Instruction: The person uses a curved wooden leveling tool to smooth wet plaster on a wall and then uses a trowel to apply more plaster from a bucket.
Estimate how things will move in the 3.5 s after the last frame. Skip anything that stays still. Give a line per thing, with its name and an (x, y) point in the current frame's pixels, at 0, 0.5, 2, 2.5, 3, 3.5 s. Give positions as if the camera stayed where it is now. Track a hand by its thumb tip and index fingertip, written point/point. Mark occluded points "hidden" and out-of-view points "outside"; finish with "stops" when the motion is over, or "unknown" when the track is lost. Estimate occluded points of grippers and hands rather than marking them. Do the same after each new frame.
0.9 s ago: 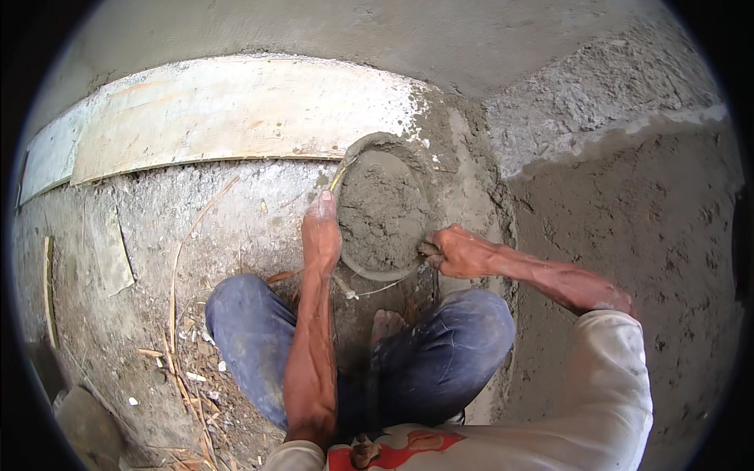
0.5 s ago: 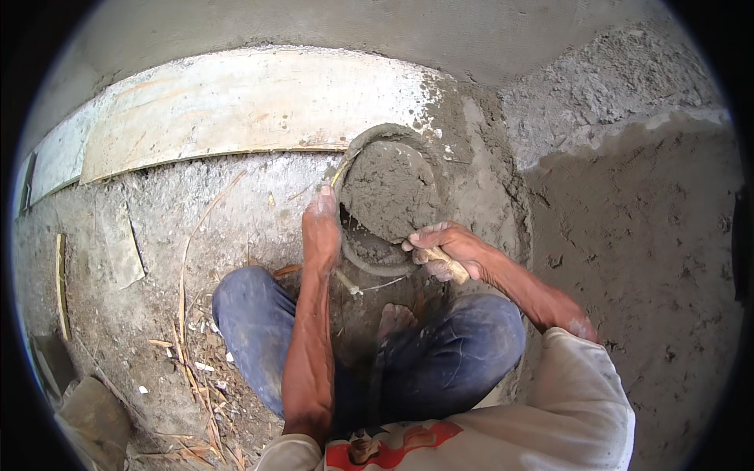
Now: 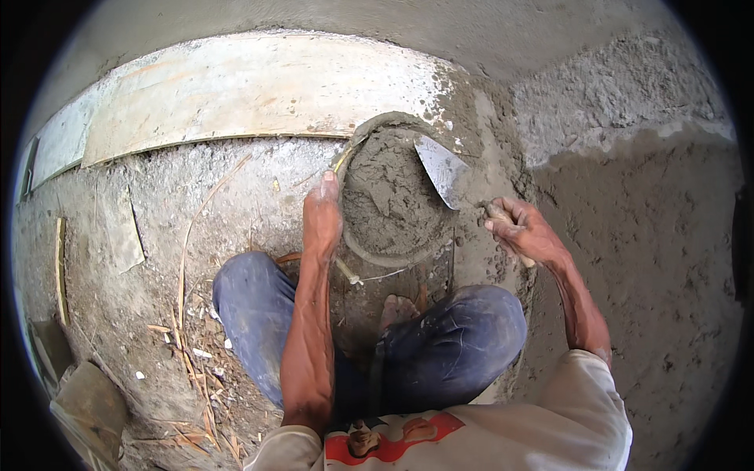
metal trowel with wooden handle: (454, 194) (429, 208) (419, 188) (430, 200) (422, 228) (416, 217)
right hand: (491, 215)/(489, 221) (477, 224)/(472, 209) (449, 209)/(448, 200) (456, 216)/(456, 207) (430, 250)/(436, 244) (438, 228)/(430, 242)

